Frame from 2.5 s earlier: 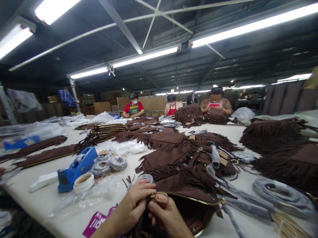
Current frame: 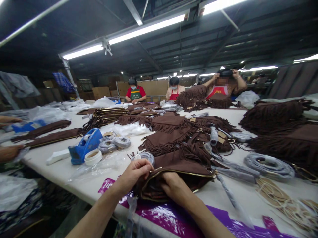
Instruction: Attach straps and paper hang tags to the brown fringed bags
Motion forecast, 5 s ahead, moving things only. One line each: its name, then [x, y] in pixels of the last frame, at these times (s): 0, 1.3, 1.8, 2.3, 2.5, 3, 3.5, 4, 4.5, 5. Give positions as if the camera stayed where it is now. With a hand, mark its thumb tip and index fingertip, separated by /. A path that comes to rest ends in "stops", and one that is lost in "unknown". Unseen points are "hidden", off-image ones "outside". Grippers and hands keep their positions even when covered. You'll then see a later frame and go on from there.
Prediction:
left hand: [154, 168]/[152, 171] [155, 178]/[162, 179] [157, 177]/[159, 182] [155, 174]/[155, 176] [155, 174]/[156, 177] [154, 174]/[156, 175] [152, 173]/[156, 176] [149, 166]/[149, 171] [142, 170]/[146, 162] [148, 160]/[150, 158]
right hand: [163, 184]/[153, 180] [161, 184]/[162, 180] [158, 176]/[166, 177] [158, 170]/[163, 172] [156, 171]/[161, 175] [156, 173]/[160, 176] [154, 174]/[160, 178] [156, 167]/[158, 169] [152, 169]/[152, 174] [148, 170]/[146, 175]

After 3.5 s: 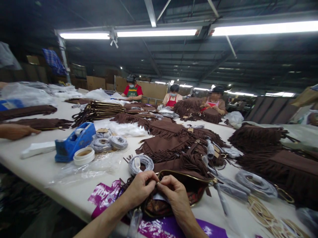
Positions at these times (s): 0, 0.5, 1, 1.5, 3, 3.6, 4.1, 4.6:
left hand: [154, 183]/[158, 186] [153, 175]/[152, 181] [145, 179]/[148, 169] [154, 169]/[155, 166] [158, 177]/[157, 186] [156, 179]/[154, 188] stops
right hand: [157, 184]/[163, 189] [162, 177]/[162, 179] [155, 179]/[155, 184] [152, 179]/[149, 185] [161, 176]/[159, 180] [158, 179]/[159, 187] [160, 179]/[160, 188] [161, 181]/[163, 191]

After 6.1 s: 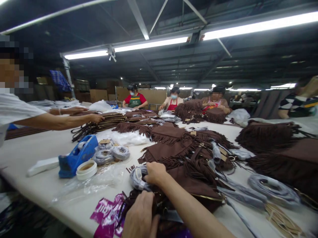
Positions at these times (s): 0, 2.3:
brown fringed bag: [179, 196] [160, 180]
left hand: [151, 216]/[156, 201] [222, 237]/[210, 214]
right hand: [148, 173]/[147, 168] [218, 209]/[212, 209]

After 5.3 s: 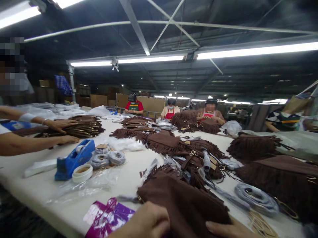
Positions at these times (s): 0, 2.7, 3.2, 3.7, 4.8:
brown fringed bag: [184, 206] [179, 196] stops
brown paper hang tag with string: hidden hidden [283, 231] [279, 215] [173, 216]
right hand: [205, 212]/[195, 201] [256, 210]/[258, 211] [265, 201]/[269, 208] [261, 179]/[266, 185] [195, 184]/[199, 189]

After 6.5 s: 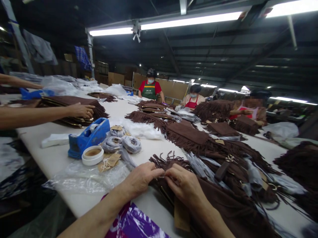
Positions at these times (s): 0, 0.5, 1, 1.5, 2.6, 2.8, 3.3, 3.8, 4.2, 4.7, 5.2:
brown fringed bag: [211, 205] [213, 207] [211, 208] [213, 210] [211, 212] [211, 214] [212, 214] [212, 211] [213, 210] [212, 211] [212, 207]
brown paper hang tag with string: [181, 214] [180, 211] [181, 212] [180, 211] [180, 211] [179, 211] [176, 202] [173, 197] [171, 195] [170, 196] [168, 194]
left hand: [152, 175]/[161, 177] [152, 175]/[154, 181] [151, 173]/[156, 179] [152, 173]/[156, 178] [153, 172]/[157, 177] [155, 172]/[158, 177] [156, 175]/[162, 179] [161, 172]/[162, 178] [159, 174]/[158, 179] [158, 169]/[155, 172] [153, 163]/[152, 166]
right hand: [168, 177]/[166, 181] [168, 178]/[167, 182] [164, 176]/[164, 181] [165, 174]/[166, 180] [160, 177]/[159, 182] [159, 177]/[160, 183] [165, 173]/[169, 179] [165, 172]/[167, 179] [163, 173]/[166, 180] [162, 173]/[163, 179] [162, 172]/[159, 176]

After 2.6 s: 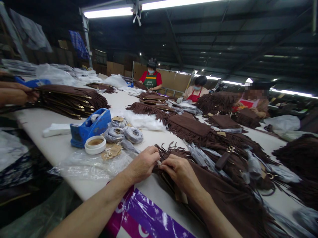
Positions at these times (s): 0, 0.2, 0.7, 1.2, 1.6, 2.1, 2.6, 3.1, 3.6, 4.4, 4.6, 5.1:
brown paper hang tag with string: [181, 196] [180, 196] [178, 188] [174, 183] [172, 182] [172, 182] [170, 181] [170, 179] [169, 179] [173, 184] [173, 184] [175, 161]
left hand: [155, 161]/[159, 165] [157, 161]/[160, 165] [158, 163]/[164, 167] [163, 161]/[164, 166] [160, 163]/[160, 167] [160, 158]/[157, 161] [156, 152]/[154, 155] [164, 158]/[160, 160] [161, 163]/[159, 166] [160, 160]/[156, 160] [159, 159]/[154, 159] [158, 154]/[153, 157]
right hand: [162, 166]/[161, 170] [161, 165]/[161, 171] [167, 161]/[171, 168] [167, 161]/[169, 168] [165, 162]/[168, 169] [165, 162]/[164, 167] [164, 161]/[161, 164] [163, 159]/[163, 167] [163, 159]/[164, 167] [167, 178]/[167, 173] [175, 204]/[164, 181] [176, 163]/[176, 165]

